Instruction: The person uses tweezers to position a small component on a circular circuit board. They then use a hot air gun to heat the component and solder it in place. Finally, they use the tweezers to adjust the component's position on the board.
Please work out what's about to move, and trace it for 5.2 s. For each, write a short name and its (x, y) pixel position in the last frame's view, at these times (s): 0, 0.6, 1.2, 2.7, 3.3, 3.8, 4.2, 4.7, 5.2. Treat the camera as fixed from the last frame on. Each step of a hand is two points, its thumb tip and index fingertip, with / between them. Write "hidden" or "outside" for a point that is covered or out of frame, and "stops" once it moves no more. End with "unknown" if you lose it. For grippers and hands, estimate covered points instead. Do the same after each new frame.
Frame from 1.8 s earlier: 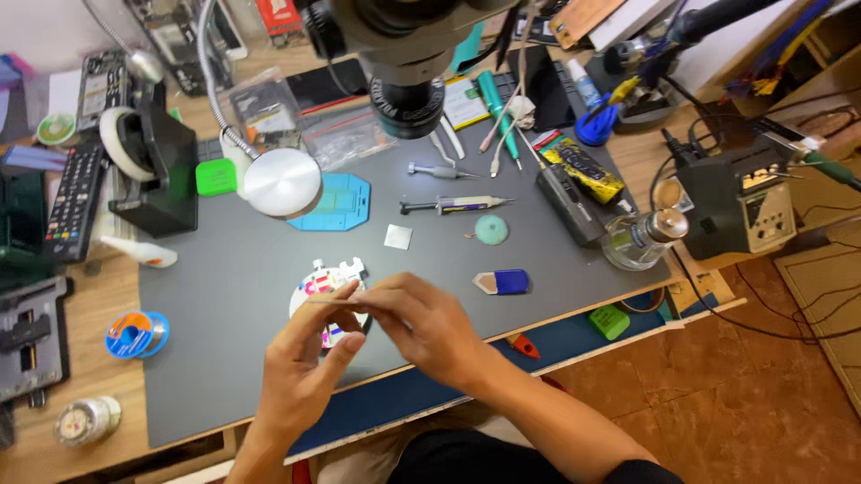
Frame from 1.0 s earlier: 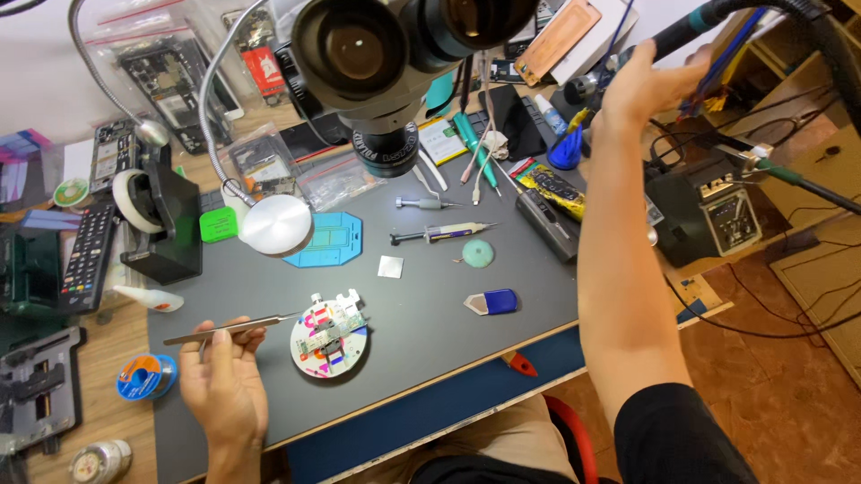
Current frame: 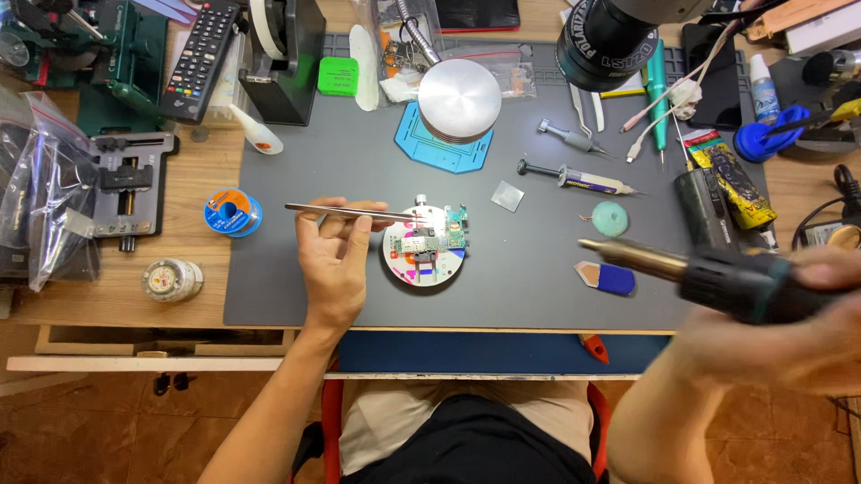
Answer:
metal tweezers: (352, 212) (369, 220) (330, 266) (367, 197) (367, 197) (362, 201) (363, 201) (370, 203) (372, 204)
black and teal hot air gun: (760, 286) (625, 160) (632, 170) (610, 171) (608, 172) (616, 177) (619, 178) (626, 183) (627, 182)
left hand: (363, 218)/(344, 205) (378, 229)/(373, 214) (350, 251)/(340, 252) (363, 198)/(369, 180) (382, 205)/(366, 184) (374, 205)/(355, 190) (371, 202)/(355, 190) (377, 205)/(366, 194) (378, 204)/(366, 195)
right hand: (827, 265)/outside (582, 152)/(624, 123) (583, 169)/(623, 148) (564, 173)/(600, 154) (562, 174)/(604, 156) (562, 178)/(605, 159) stops

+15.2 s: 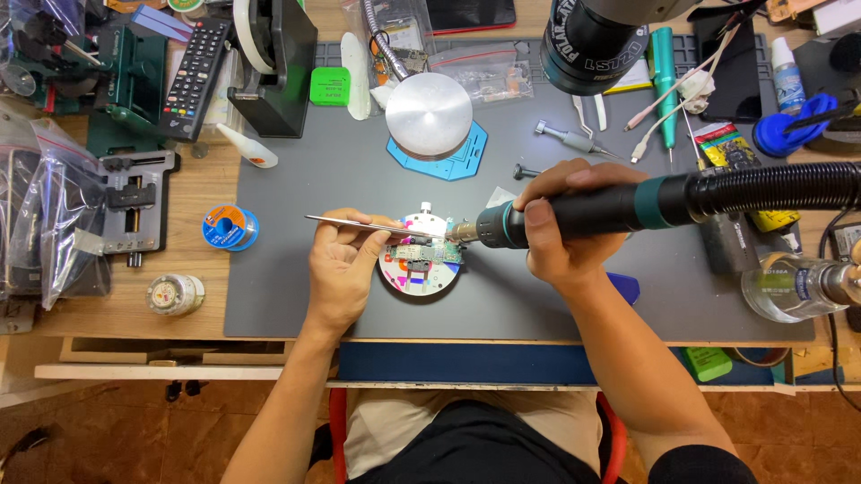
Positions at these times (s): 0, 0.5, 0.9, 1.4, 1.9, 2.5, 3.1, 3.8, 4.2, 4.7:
metal tweezers: (370, 226) (370, 226) (371, 226) (372, 226) (372, 226) (371, 226) (371, 226) (371, 226) (368, 226) (353, 221)

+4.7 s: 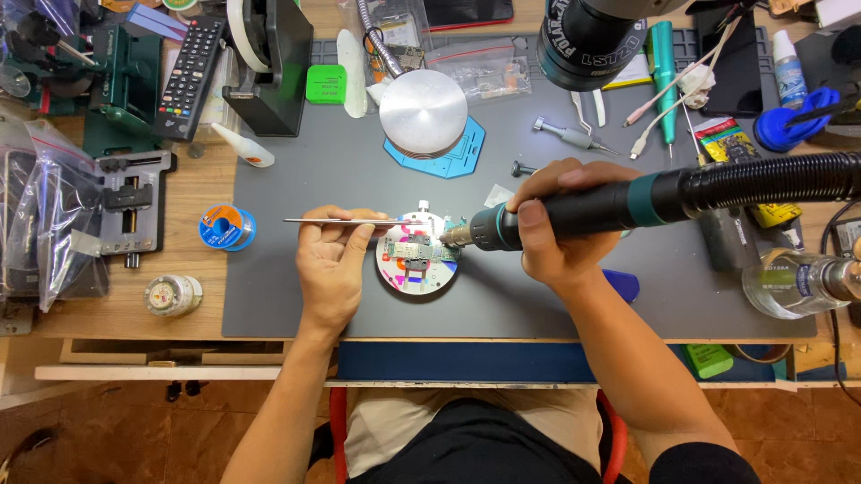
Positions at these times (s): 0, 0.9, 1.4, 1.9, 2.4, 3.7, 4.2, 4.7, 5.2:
metal tweezers: (350, 221) (339, 224) (350, 217) (347, 222) (348, 225) (359, 149) stops
black and teal hot air gun: (585, 212) outside outside outside outside outside stops
left hand: (368, 224)/(350, 217) (363, 229)/(341, 224) (370, 222)/(350, 216) (367, 229)/(347, 222) (369, 231)/(348, 224) (376, 153)/(361, 143) stops
right hand: (528, 200)/(573, 182) outside unknown

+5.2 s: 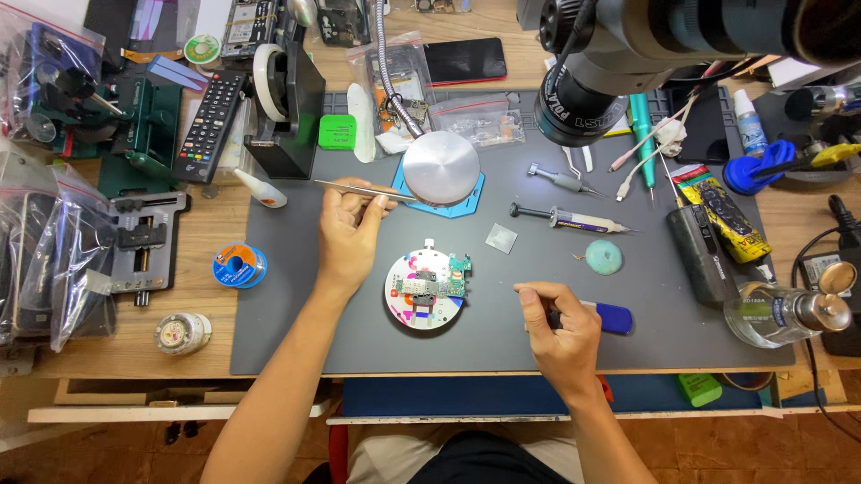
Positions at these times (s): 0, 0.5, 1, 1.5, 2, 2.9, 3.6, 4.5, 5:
metal tweezers: (367, 191) (364, 193) (363, 193) (364, 251) (366, 267) (371, 267) (381, 270) (371, 268) (364, 269)
left hand: (383, 197)/(368, 186) (381, 200)/(365, 189) (379, 201)/(363, 189) (377, 256)/(366, 243) (378, 268)/(367, 259) (381, 271)/(376, 263) (391, 277)/(384, 270) (372, 272)/(373, 261) (363, 271)/(365, 266)
right hand: (528, 290)/(515, 292) (528, 289)/(518, 290) (530, 284)/(518, 287) (532, 282)/(522, 283) (527, 282)/(516, 284) (509, 286)/(502, 283) (510, 283)/(504, 278) (504, 287)/(502, 276) (504, 289)/(501, 278)

